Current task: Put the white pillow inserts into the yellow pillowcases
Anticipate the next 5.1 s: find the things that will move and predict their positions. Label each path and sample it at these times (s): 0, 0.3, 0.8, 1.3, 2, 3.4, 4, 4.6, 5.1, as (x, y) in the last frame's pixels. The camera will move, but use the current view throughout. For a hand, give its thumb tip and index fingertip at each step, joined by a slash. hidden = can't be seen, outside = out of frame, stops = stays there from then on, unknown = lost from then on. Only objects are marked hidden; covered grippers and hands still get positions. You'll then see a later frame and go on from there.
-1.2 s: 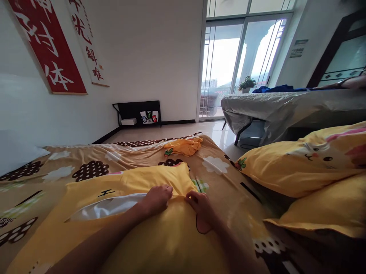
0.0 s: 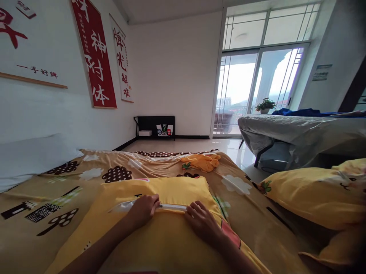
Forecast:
yellow pillow with bunny print: (160, 228) (155, 229) stops
left hand: (159, 202)/(157, 209) (143, 202)/(141, 210) (142, 200)/(141, 207) (111, 203)/(109, 212) (104, 207)/(102, 216) (100, 214)/(98, 221) (89, 218)/(96, 222) (101, 215)/(101, 221) (96, 219)/(94, 224)
right hand: (187, 214)/(187, 221) (184, 215)/(186, 221) (152, 210)/(152, 214) (154, 214)/(154, 220) (117, 227)/(112, 224) (106, 225)/(108, 225) (107, 227)/(103, 223) (109, 229)/(106, 224) (108, 230)/(103, 226)

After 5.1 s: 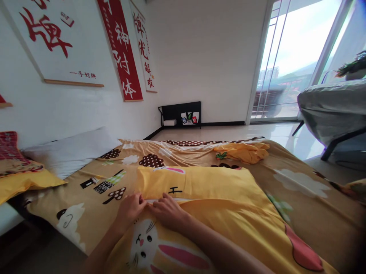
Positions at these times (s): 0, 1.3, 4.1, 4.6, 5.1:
yellow pillow with bunny print: (197, 221) (199, 217) (199, 188) (203, 197) (205, 203)
left hand: (142, 200)/(141, 204) (161, 191)/(162, 181) (143, 157)/(144, 159) (197, 172)/(197, 168) (167, 177)/(167, 173)
right hand: (153, 212)/(148, 207) (243, 196)/(239, 189) (271, 156)/(271, 157) (219, 175)/(219, 169) (264, 195)/(262, 187)

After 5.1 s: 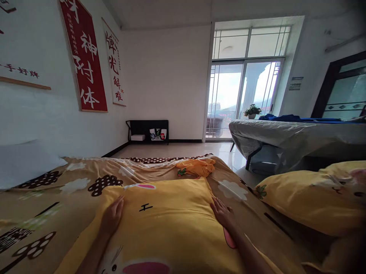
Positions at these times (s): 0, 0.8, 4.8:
yellow pillow with bunny print: (163, 227) (162, 238) (164, 221)
left hand: (123, 203)/(125, 198) (107, 253)/(107, 234) unknown
right hand: (212, 206)/(211, 199) (250, 259)/(241, 236) (180, 188)/(181, 186)

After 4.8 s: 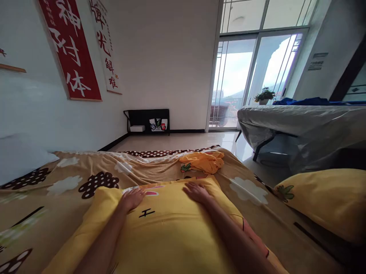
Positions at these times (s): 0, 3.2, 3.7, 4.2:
yellow pillow with bunny print: (166, 230) (164, 236) (160, 220) (154, 194)

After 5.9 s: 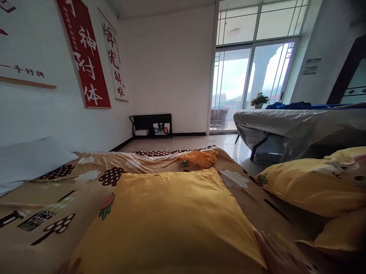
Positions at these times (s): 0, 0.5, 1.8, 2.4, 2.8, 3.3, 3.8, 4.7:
yellow pillow with bunny print: (170, 219) hidden (170, 230) (172, 224) (173, 231) (171, 221) (171, 223) (172, 225)

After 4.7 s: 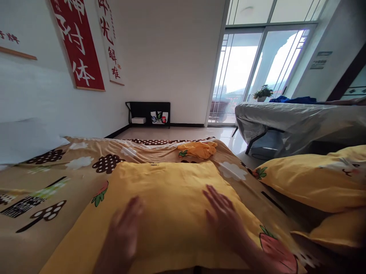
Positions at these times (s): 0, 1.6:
left hand: (126, 230)/(143, 203) (117, 216)/(128, 194)
right hand: (209, 208)/(202, 191) (234, 199)/(228, 187)

